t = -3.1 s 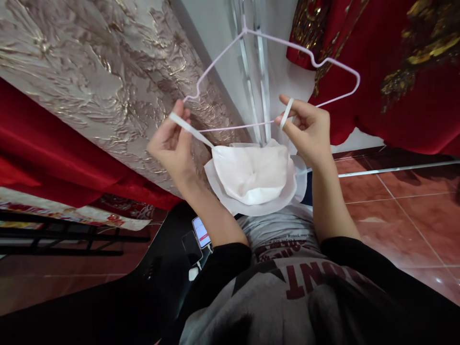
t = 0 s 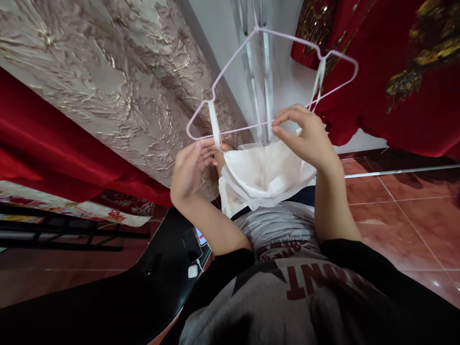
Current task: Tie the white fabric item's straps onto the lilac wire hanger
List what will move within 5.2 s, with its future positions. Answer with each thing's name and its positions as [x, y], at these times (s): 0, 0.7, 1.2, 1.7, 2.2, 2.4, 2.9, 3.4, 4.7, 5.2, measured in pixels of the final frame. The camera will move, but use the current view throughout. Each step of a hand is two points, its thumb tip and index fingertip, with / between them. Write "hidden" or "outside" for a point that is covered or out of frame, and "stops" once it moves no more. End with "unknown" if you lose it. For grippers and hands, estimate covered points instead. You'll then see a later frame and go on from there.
lilac wire hanger: [267, 80] [256, 80] [252, 79] [257, 76] [258, 77] [260, 77] [267, 76] [276, 77] [268, 76] [258, 76]
white fabric garment with straps: [264, 174] [260, 174] [263, 171] [266, 169] [268, 175] [263, 176] [256, 172] [263, 173] [283, 163] [269, 168]
left hand: [201, 137]/[217, 145] [198, 131]/[200, 124] [187, 126]/[192, 127] [192, 129]/[194, 132] [195, 129]/[199, 132] [200, 139]/[198, 130] [202, 105]/[170, 81] [203, 108]/[208, 101] [202, 126]/[207, 130] [199, 126]/[205, 131]
right hand: [272, 132]/[273, 132] [263, 146]/[265, 142] [307, 111]/[293, 106] [325, 63]/[328, 47] [286, 116]/[288, 106] [276, 125]/[276, 111] [277, 121]/[284, 102] [280, 120]/[288, 100] [312, 87]/[327, 68] [311, 96]/[313, 68]

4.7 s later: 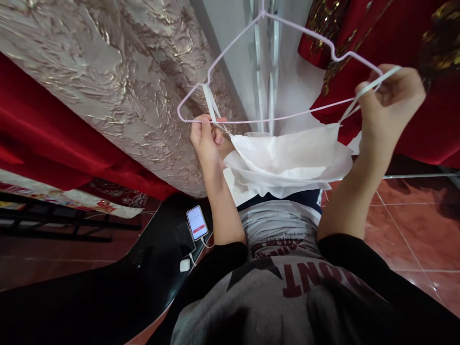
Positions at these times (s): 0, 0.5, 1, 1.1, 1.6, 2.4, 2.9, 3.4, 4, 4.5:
lilac wire hanger: [277, 69] [267, 68] [268, 74] [271, 72] [271, 72] [258, 73] [263, 70] [270, 69] [280, 71] [279, 74]
white fabric garment with straps: [285, 161] [270, 166] [261, 169] [262, 171] [255, 168] [265, 167] [283, 166] [257, 170] [263, 168] [266, 166]
left hand: [203, 116]/[208, 121] [200, 116]/[207, 122] [217, 118]/[219, 126] [234, 136]/[231, 136] [160, 102]/[157, 95] [193, 98]/[208, 126] [208, 103]/[216, 125] [182, 132]/[183, 124] [209, 82]/[214, 85] [212, 111]/[215, 116]
right hand: [322, 84]/[339, 66] [319, 94]/[324, 65] [265, 133]/[262, 126] [266, 130]/[263, 122] [269, 131]/[265, 124] [308, 94]/[304, 93] [374, 75]/[376, 74] [288, 114]/[291, 117] [290, 113]/[298, 116] [284, 120]/[291, 117]

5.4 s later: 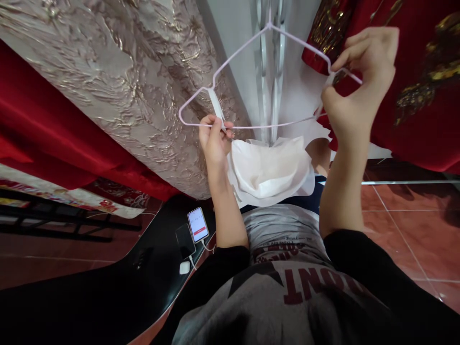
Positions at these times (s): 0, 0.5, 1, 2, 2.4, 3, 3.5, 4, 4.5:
lilac wire hanger: [272, 79] [279, 78] [269, 77] [269, 77] [270, 77] [272, 76] [282, 76] [289, 76] [280, 76]
white fabric garment with straps: [270, 169] [267, 172] [256, 173] [276, 167] [277, 168] [275, 174] [253, 174] [265, 174] [274, 166]
left hand: [218, 113]/[215, 121] [235, 138]/[238, 135] [177, 114]/[185, 113] [213, 108]/[220, 128] [214, 108]/[222, 128] [218, 114]/[224, 128] [191, 128]/[174, 117] [212, 91]/[216, 108] [199, 114]/[209, 125]
right hand: [322, 86]/[328, 83] [279, 136]/[279, 121] [275, 145]/[271, 123] [343, 87]/[357, 60] [327, 87]/[343, 51] [283, 117]/[287, 92] [291, 118]/[293, 97] [290, 124]/[293, 107] [357, 101]/[378, 84]

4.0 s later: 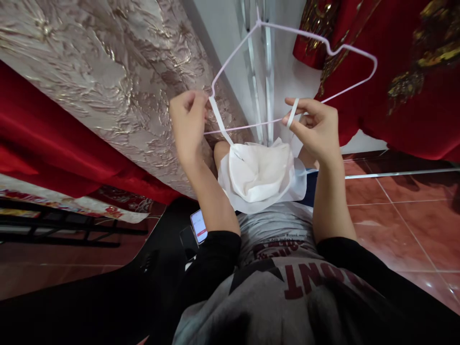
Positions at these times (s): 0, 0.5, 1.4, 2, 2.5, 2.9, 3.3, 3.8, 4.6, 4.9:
lilac wire hanger: [277, 75] [268, 76] [262, 76] [266, 76] [253, 75] [253, 76] [255, 76] [256, 77] [267, 75] [272, 76]
white fabric garment with straps: [260, 172] [270, 165] [265, 168] [260, 173] [261, 172] [263, 173] [266, 167] [279, 169] [252, 172] [257, 170]
left hand: [203, 95]/[208, 111] [191, 118]/[203, 128] [186, 118]/[205, 128] [142, 107]/[180, 106] [197, 118]/[205, 118] [198, 118]/[204, 122] [203, 116]/[211, 123] [205, 116]/[209, 123] [181, 128]/[169, 122] [199, 95]/[204, 94]
right hand: [280, 123]/[283, 105] [345, 96]/[365, 77] [289, 100]/[290, 100] [268, 135]/[265, 126] [277, 122]/[274, 116] [301, 100]/[302, 101] [316, 79]/[330, 49] unknown

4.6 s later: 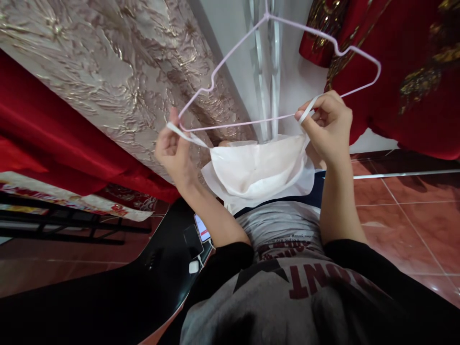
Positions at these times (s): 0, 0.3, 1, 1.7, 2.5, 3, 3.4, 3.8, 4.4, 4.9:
lilac wire hanger: [276, 71] [281, 72] [276, 74] [273, 73] [275, 74] [273, 75] [262, 74] [264, 73] [273, 72] [271, 72]
white fabric garment with straps: [259, 171] [264, 168] [270, 167] [274, 167] [268, 172] [258, 169] [272, 168] [268, 169] [291, 165] [265, 175]
left hand: [188, 126]/[177, 121] [206, 92]/[212, 92] [209, 109]/[220, 122] [213, 117]/[214, 123] [210, 126]/[224, 131] [152, 125]/[154, 111] [201, 115]/[212, 117] [198, 117]/[210, 116] [203, 115]/[214, 116] [197, 120]/[208, 120]
right hand: [294, 113]/[304, 114] [287, 118]/[299, 116] [304, 108]/[307, 105] [321, 73]/[331, 66] [278, 131]/[276, 121] [281, 132]/[276, 120] [318, 104]/[320, 94] [313, 94]/[306, 94] [312, 81]/[306, 54] [289, 121]/[296, 97]

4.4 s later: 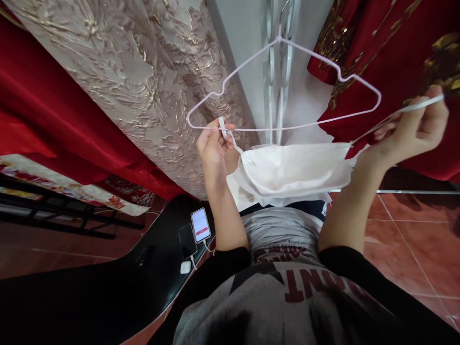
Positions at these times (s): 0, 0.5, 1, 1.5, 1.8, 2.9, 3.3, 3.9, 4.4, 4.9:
lilac wire hanger: [283, 86] [282, 86] [291, 87] [292, 88] [289, 89] [281, 86] [277, 88] [284, 86] [274, 88] [270, 86]
white fabric garment with straps: [293, 172] [268, 180] [262, 176] [261, 172] [264, 176] [281, 167] [271, 172] [275, 178] [264, 174] [270, 173]
left hand: [214, 118]/[224, 120] [208, 122]/[218, 123] [194, 133]/[192, 126] [221, 109]/[215, 104] [221, 99]/[226, 101] [207, 123]/[214, 125] [210, 119]/[216, 127] [236, 120]/[240, 130] [209, 116]/[216, 120] [204, 114]/[216, 126]
right hand: [318, 98]/[315, 74] [295, 131]/[302, 110] [305, 122]/[310, 104] [296, 131]/[302, 111] [291, 137]/[298, 113] [339, 103]/[349, 90] [322, 112]/[324, 101] [290, 128]/[293, 130] [283, 132]/[283, 133] [312, 116]/[305, 121]

